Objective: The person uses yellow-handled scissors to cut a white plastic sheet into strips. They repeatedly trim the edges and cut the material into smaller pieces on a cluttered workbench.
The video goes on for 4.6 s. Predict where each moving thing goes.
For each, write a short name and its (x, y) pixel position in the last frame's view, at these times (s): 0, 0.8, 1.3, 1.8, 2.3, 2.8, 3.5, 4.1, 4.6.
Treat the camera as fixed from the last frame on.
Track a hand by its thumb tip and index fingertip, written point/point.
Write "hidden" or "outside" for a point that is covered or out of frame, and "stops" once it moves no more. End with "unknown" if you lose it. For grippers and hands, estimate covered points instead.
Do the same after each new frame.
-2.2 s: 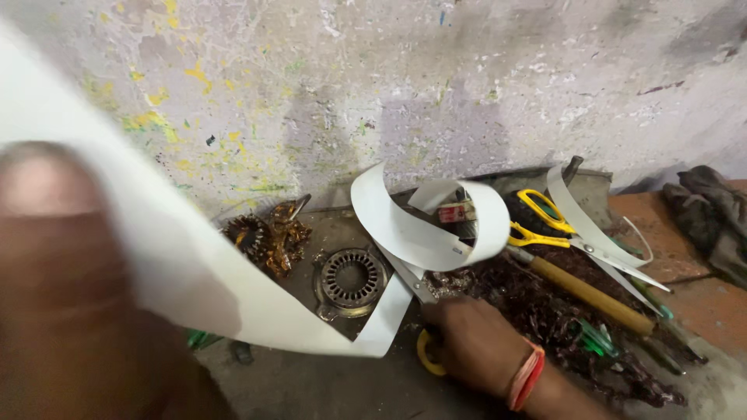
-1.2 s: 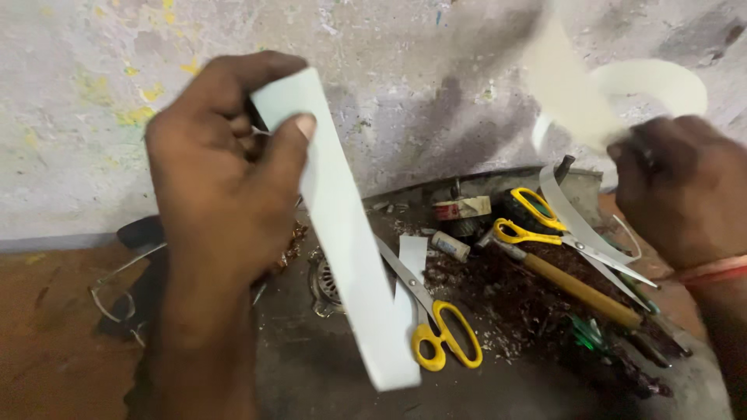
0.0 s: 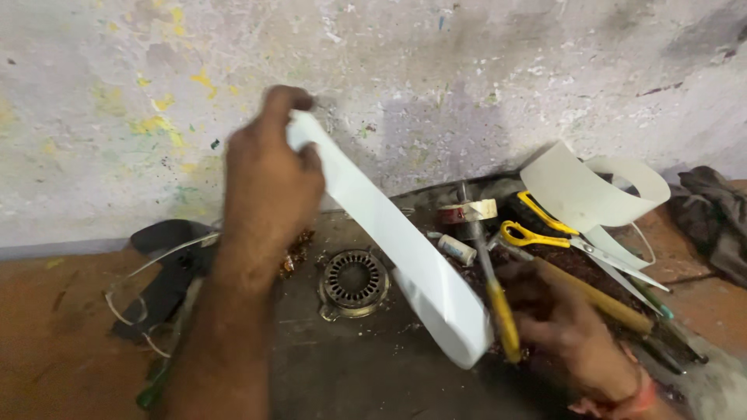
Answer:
long narrow white plastic strip: (403, 245) (414, 229) (429, 202) (424, 204) (420, 207) (419, 206) (414, 207) stops
yellow-handled scissors: (494, 289) (441, 278) (424, 261) (416, 260) (413, 262) (409, 264) (402, 270) stops
left hand: (312, 142)/(311, 100) (362, 148)/(364, 135) (376, 163)/(374, 153) (375, 168)/(373, 158) (380, 168)/(379, 159) (374, 172)/(372, 161) stops
right hand: (507, 320)/(501, 273) (454, 329)/(430, 262) (424, 321)/(419, 245) (426, 320)/(416, 247) (424, 317)/(417, 248) (425, 322)/(413, 248) (420, 328)/(410, 251) stops

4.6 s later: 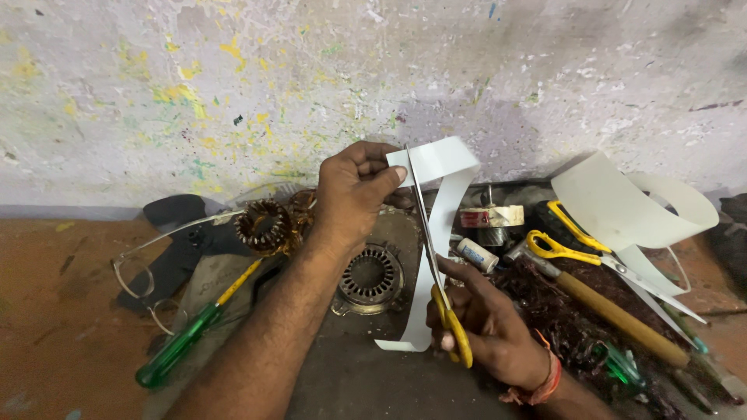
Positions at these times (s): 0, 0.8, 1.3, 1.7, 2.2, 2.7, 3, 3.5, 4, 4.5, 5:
yellow-handled scissors: (440, 287) (463, 285) (459, 303) stops
round slotted metal motor stator: (369, 276) (369, 276) (369, 276) (369, 276) (365, 281) (364, 277) (361, 242) (377, 228) stops
small white plastic piece: hidden (410, 228) (415, 236) (414, 244) (410, 267) (406, 271) (404, 267) (392, 250) hidden hidden hidden
left hand: (400, 171)/(401, 157) (407, 225)/(406, 212) (409, 231)/(406, 226) (405, 237)/(403, 233) (364, 271)/(358, 242) (364, 262)/(350, 233) (379, 240)/(356, 208) (404, 215)/(379, 204) (403, 216)/(380, 210) (397, 210)/(377, 201) (396, 211)/(374, 203)
right hand: (438, 343)/(433, 261) (464, 313)/(470, 307) (409, 250)/(417, 225) (409, 256)/(410, 233) (407, 280)/(411, 261) (410, 284)/(407, 266) (406, 278)/(408, 267) (398, 263)/(401, 258) (393, 266)/(388, 249) (390, 267)/(393, 251) (376, 268)/(389, 241)

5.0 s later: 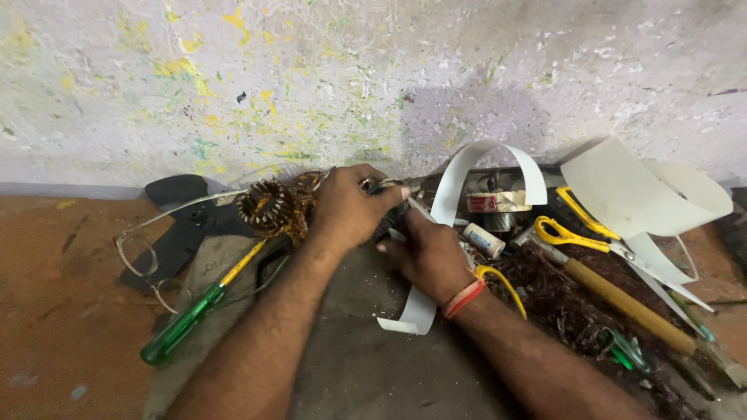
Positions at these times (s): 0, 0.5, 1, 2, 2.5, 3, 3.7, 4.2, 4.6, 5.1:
left hand: (405, 191)/(382, 183) (402, 188)/(385, 174) (401, 194)/(390, 194) (400, 193)/(385, 189) (403, 196)/(381, 187) (402, 198)/(382, 187) (407, 199)/(390, 200) (404, 200)/(394, 195) (409, 201)/(393, 197) (403, 192)/(382, 193)
right hand: (383, 248)/(397, 222) (402, 248)/(410, 240) (396, 249)/(403, 239) (401, 247)/(404, 238) (400, 244)/(398, 222) (411, 246)/(412, 235) (408, 247)/(405, 232) (403, 250)/(406, 235) (399, 248)/(409, 238) (412, 242)/(413, 236)

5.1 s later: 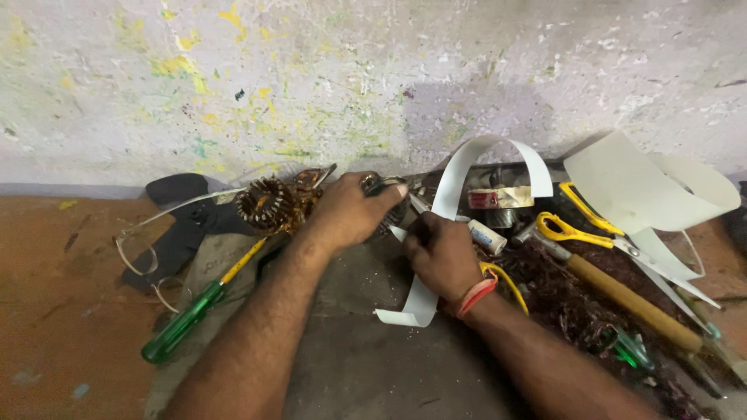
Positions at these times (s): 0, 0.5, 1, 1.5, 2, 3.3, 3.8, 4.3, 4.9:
yellow-handled scissors: (482, 267) (482, 267) (482, 267) (482, 267) (482, 267) (482, 267) (482, 267) (478, 273) (471, 289)
round slotted metal motor stator: (388, 203) (387, 205) (387, 205) (388, 205) (389, 204) (370, 248) (367, 254) stops
small white plastic piece: (398, 233) (397, 233) (395, 232) hidden hidden (438, 223) (443, 214) (423, 212) (405, 190)
left hand: (403, 188)/(381, 190) (402, 192)/(377, 182) (402, 192)/(387, 187) (404, 192)/(388, 188) (403, 192)/(384, 189) (361, 221)/(353, 219) (438, 218)/(440, 212) (422, 212)/(423, 207) (403, 184)/(404, 190)
right hand: (412, 239)/(413, 233) (394, 248)/(401, 230) (396, 246)/(405, 237) (400, 247)/(401, 229) (407, 245)/(408, 231) (460, 227)/(461, 232) (453, 230)/(449, 228) (471, 301)/(482, 265) (492, 335)/(467, 270)

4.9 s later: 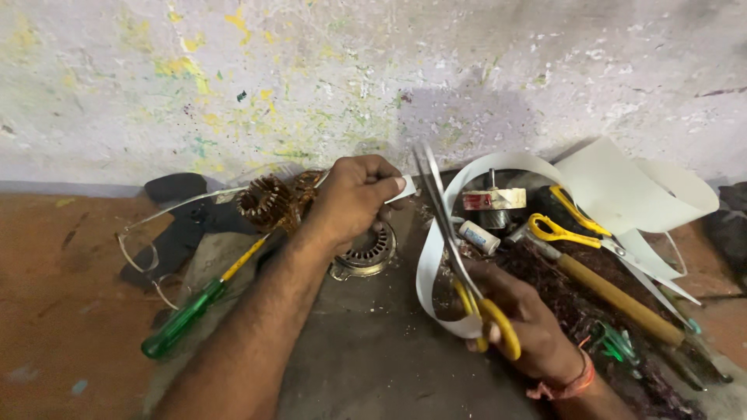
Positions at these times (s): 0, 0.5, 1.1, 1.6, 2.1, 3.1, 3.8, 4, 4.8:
yellow-handled scissors: (465, 283) (454, 296) (454, 298) (454, 299) (466, 279) (470, 291) stops
round slotted metal motor stator: (363, 247) (363, 247) (363, 247) (363, 247) (363, 247) (360, 242) (362, 244) (369, 242) (388, 223)
small white plastic piece: (402, 189) (399, 189) (399, 190) (398, 189) (395, 187) (407, 217) (392, 239) (394, 241) (391, 224)
left hand: (400, 183)/(401, 188) (401, 178)/(400, 185) (400, 178)/(401, 185) (399, 179)/(400, 186) (382, 195)/(391, 187) (348, 229)/(344, 207) (356, 228)/(346, 202) (362, 228)/(347, 186) (409, 213)/(387, 187)
right hand: (484, 327)/(460, 267) (465, 343)/(448, 279) (461, 346)/(445, 281) (461, 345)/(445, 284) (463, 312)/(467, 288) (417, 217)/(421, 213) (404, 245)/(408, 237) (407, 242)/(414, 236) (398, 226)/(403, 215)

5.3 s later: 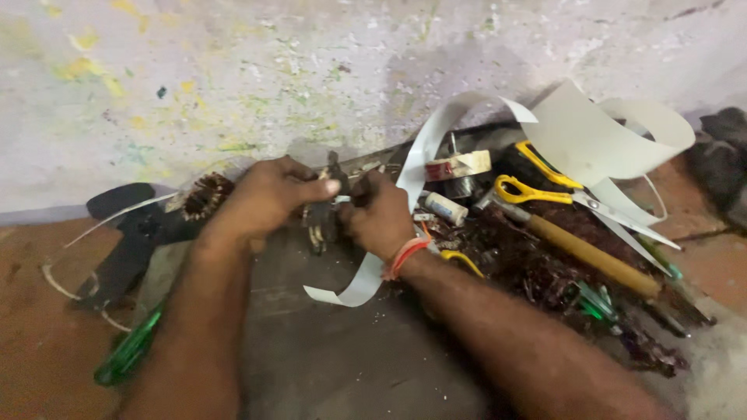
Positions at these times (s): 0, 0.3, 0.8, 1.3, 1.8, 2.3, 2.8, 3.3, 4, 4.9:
yellow-handled scissors: (438, 253) (438, 253) (438, 253) (438, 253) (438, 253) (438, 253) (438, 253) (438, 253) (438, 253) (469, 265)
round slotted metal motor stator: (323, 205) (327, 204) (325, 202) (324, 202) (322, 202) (321, 204) (323, 203) (323, 203) (330, 218) (338, 230)
small white plastic piece: (342, 199) (343, 202) (339, 200) (339, 201) (338, 202) (337, 206) (340, 204) (340, 205) (319, 153) (348, 170)
left hand: (333, 185)/(316, 181) (335, 186)/(328, 194) (328, 181)/(328, 195) (309, 160)/(314, 184) (317, 200)/(316, 193) (324, 199)/(325, 188) (324, 199)/(321, 186) (329, 203)/(327, 187) (305, 143)/(302, 137) (355, 172)/(355, 158)
right hand: (345, 207)/(355, 197) (343, 206)/(353, 197) (346, 201)/(347, 205) (343, 207)/(354, 205) (343, 209)/(357, 191) (346, 190)/(343, 168) (368, 200)/(343, 168) (350, 206)/(343, 170) (341, 207)/(360, 197) (495, 291)/(484, 245)

